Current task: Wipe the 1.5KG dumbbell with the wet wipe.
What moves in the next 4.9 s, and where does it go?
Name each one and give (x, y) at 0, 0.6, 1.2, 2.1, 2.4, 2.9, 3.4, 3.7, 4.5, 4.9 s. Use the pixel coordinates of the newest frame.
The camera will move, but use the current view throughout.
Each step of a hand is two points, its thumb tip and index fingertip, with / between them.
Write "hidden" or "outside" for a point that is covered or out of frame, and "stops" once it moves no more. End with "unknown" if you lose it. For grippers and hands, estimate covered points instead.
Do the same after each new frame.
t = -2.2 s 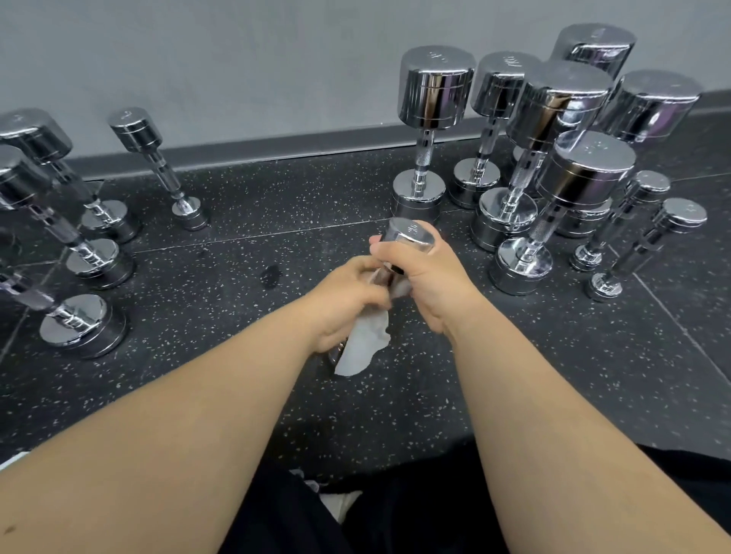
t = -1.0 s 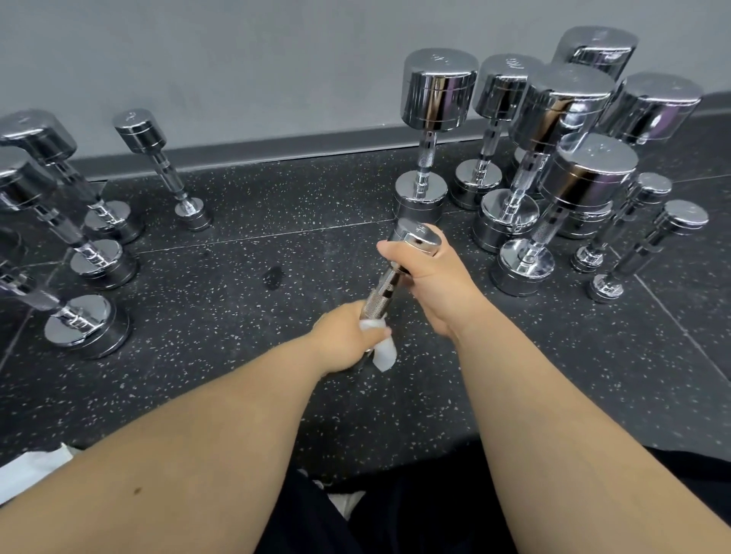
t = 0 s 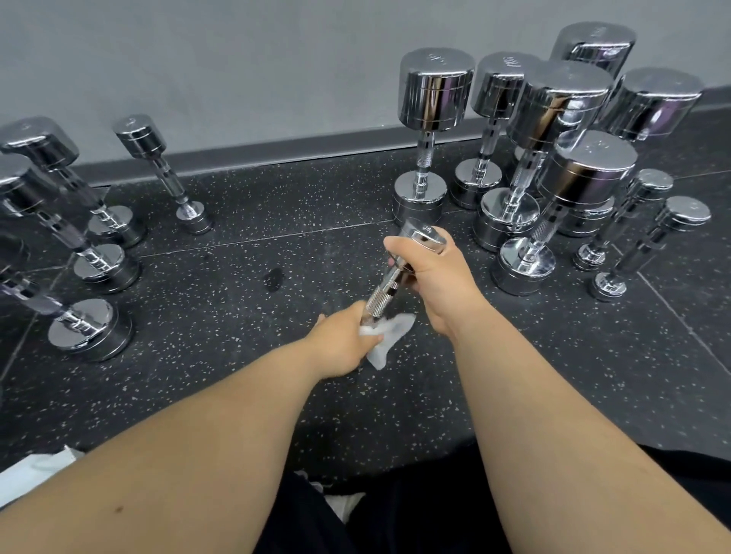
small chrome dumbbell: (385, 292) (396, 299) (408, 284) (380, 295) (386, 295) (383, 300) (381, 293) (380, 289) (382, 306) (384, 295)
white wet wipe: (386, 336) (386, 347) (360, 311) (389, 246) (415, 235) (407, 240) (398, 242) (399, 232) (408, 249) (382, 224)
left hand: (389, 326)/(382, 319) (383, 351)/(373, 327) (374, 322)/(361, 300) (382, 242)/(378, 236) (387, 216)/(403, 212) (384, 228)/(392, 249) (388, 239)/(377, 207) (371, 215)/(395, 245) (407, 254)/(413, 228) (383, 220)/(377, 189)
right hand: (383, 240)/(402, 232) (408, 242)/(428, 242) (456, 239)/(455, 248) (380, 317)/(367, 298) (364, 314)/(372, 302) (362, 312)/(370, 307) (369, 313)/(364, 305) (362, 305)/(372, 301) (365, 307)/(361, 297) (351, 299)/(355, 298)

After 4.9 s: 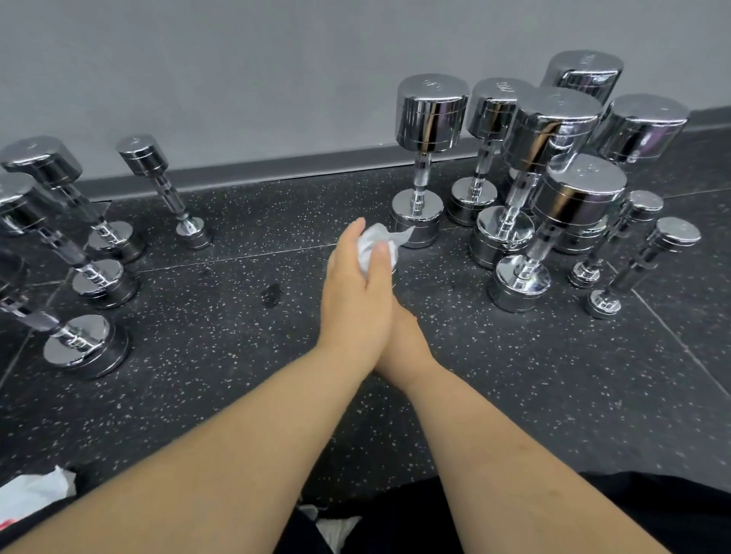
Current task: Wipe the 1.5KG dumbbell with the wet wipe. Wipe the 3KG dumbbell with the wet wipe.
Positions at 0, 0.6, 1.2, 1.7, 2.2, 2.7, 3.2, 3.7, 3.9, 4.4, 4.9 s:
small chrome dumbbell: (381, 314) (383, 299) (385, 294) (395, 294) (391, 295) (410, 288) (438, 208) (441, 200) stops
small chrome dumbbell: (168, 194) (168, 194) (168, 194) (168, 194) (168, 194) (168, 194) (168, 194) (168, 194) (168, 194) (168, 194) (153, 194)
white wet wipe: (379, 244) (412, 276) (382, 291) (376, 319) (364, 329) (389, 287) (393, 246) (357, 240) (287, 226) (151, 184) (169, 157)
left hand: (380, 242)/(374, 211) (405, 264)/(402, 271) (401, 291)/(405, 283) (391, 331)/(380, 338) (381, 354)/(373, 338) (402, 296)/(398, 310) (398, 247)/(393, 268) (361, 227)/(368, 252) (291, 217)/(295, 235) (112, 152)/(120, 150) (140, 140)/(138, 139)
right hand: (349, 317)/(352, 316) (379, 331)/(372, 304) (362, 245)/(380, 218) (377, 239)/(403, 207) (375, 243)/(405, 212) (401, 261)/(420, 232) (427, 183)/(446, 154) (428, 213)/(470, 205) (374, 231)/(376, 244) (152, 173)/(147, 176) (192, 145)/(175, 126)

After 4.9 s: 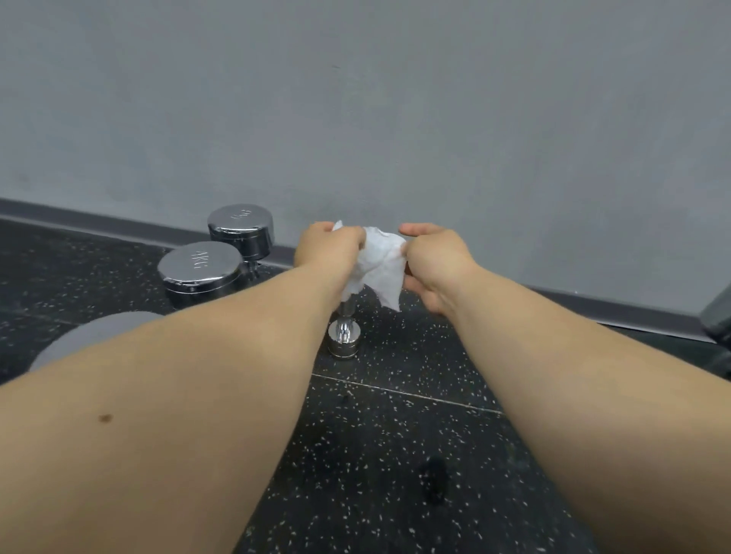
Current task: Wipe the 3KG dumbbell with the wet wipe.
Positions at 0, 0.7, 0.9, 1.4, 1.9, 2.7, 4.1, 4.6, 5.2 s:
small chrome dumbbell: (346, 303) (467, 448) outside outside outside outside outside outside outside
white wet wipe: (376, 263) (524, 409) outside outside outside outside outside outside outside
left hand: (357, 238)/(351, 235) (512, 391)/(497, 349) (700, 548)/(648, 463) outside (682, 544)/outside outside outside outside outside
right hand: (410, 258)/(396, 231) (548, 404)/(553, 369) outside outside outside outside outside outside outside

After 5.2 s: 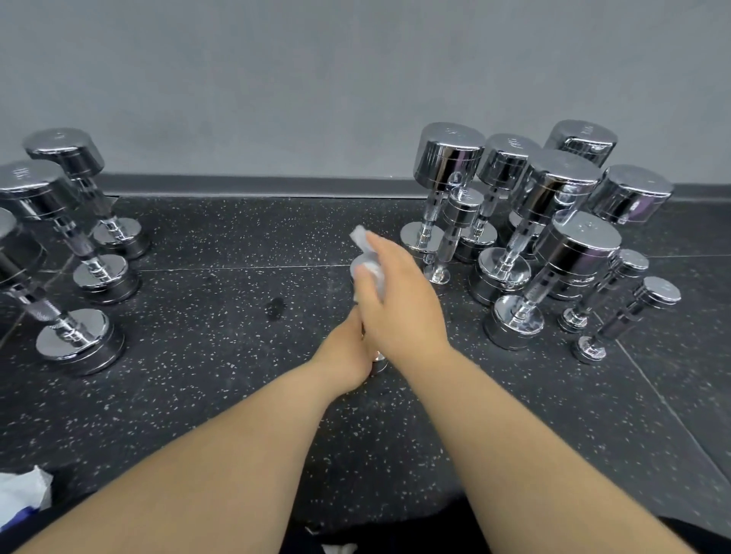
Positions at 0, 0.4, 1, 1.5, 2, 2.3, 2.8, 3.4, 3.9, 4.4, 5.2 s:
small chrome dumbbell: (367, 313) (378, 313) (376, 319) (374, 324) (383, 321) (383, 321) (385, 319) (389, 315) (390, 314) (385, 314) (355, 346)
white wet wipe: (365, 251) (355, 278) (379, 270) (377, 287) (389, 313) (388, 295) (395, 287) (378, 317) (375, 263) (376, 307) (371, 340)
left hand: (370, 338)/(375, 345) (389, 323)/(381, 312) (371, 339)/(385, 318) (379, 335)/(383, 345) (365, 281)/(371, 272) (367, 254)/(382, 250) (396, 245)/(398, 266) (361, 293)/(374, 285) (390, 279)/(411, 273) (385, 309)/(392, 290) (361, 353)/(360, 342)
right hand: (365, 263)/(358, 229) (369, 254)/(355, 255) (404, 243)/(379, 242) (401, 264)/(380, 266) (415, 299)/(409, 290) (403, 307)/(400, 270) (403, 315)/(391, 276) (398, 313)/(394, 287) (374, 317)/(369, 309) (383, 355)/(367, 297) (413, 316)/(412, 305)

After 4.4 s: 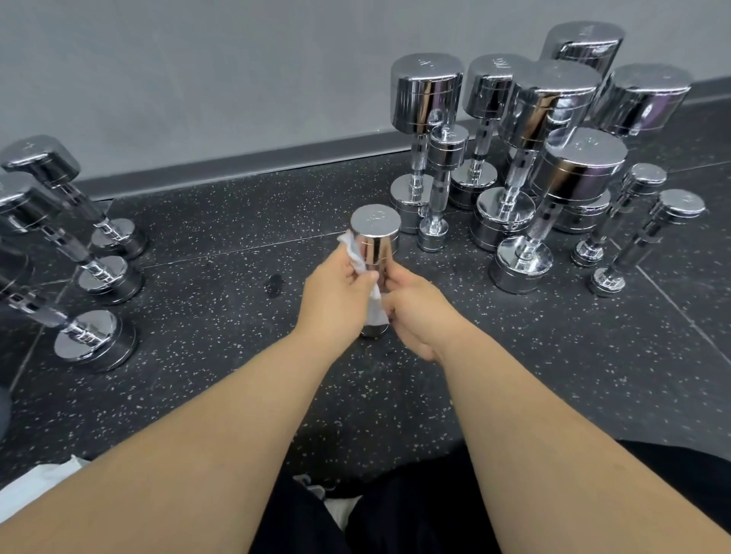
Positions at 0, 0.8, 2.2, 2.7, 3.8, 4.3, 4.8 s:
small chrome dumbbell: (376, 274) (355, 311) (349, 293) (346, 288) (358, 272) (343, 285) (335, 295)
white wet wipe: (361, 268) (368, 303) (330, 306) (329, 299) (355, 273) (310, 294) (306, 293)
left hand: (371, 269)/(376, 248) (361, 317)/(358, 307) (328, 290)/(319, 297) (334, 292)/(321, 283) (350, 277)/(341, 271) (296, 312)/(291, 297) (289, 310)/(280, 295)
right hand: (377, 316)/(353, 260) (405, 272)/(405, 261) (393, 255)/(397, 261) (393, 244)/(396, 250) (380, 239)/(386, 258) (337, 291)/(326, 281) (331, 301)/(326, 291)

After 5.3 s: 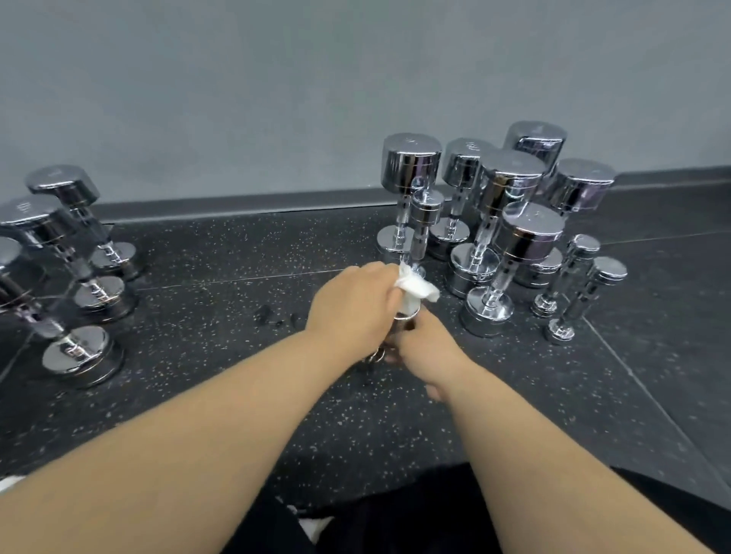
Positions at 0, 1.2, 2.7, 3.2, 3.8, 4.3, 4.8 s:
small chrome dumbbell: (394, 323) (372, 303) (366, 302) (370, 313) (380, 301) stops
white wet wipe: (415, 286) (372, 259) (384, 274) (386, 268) (373, 268) (371, 261) (360, 269)
left hand: (389, 278)/(388, 282) (365, 274)/(374, 243) (399, 247)/(365, 276) (389, 268)/(391, 267) (356, 286)/(358, 250) (355, 271)/(368, 281) (356, 288)/(364, 281)
right hand: (383, 337)/(374, 312) (357, 302)/(347, 293) (347, 303)/(346, 297) (364, 313)/(368, 318) (360, 308)/(358, 298) (361, 310)/(355, 299) (361, 305)/(357, 290)

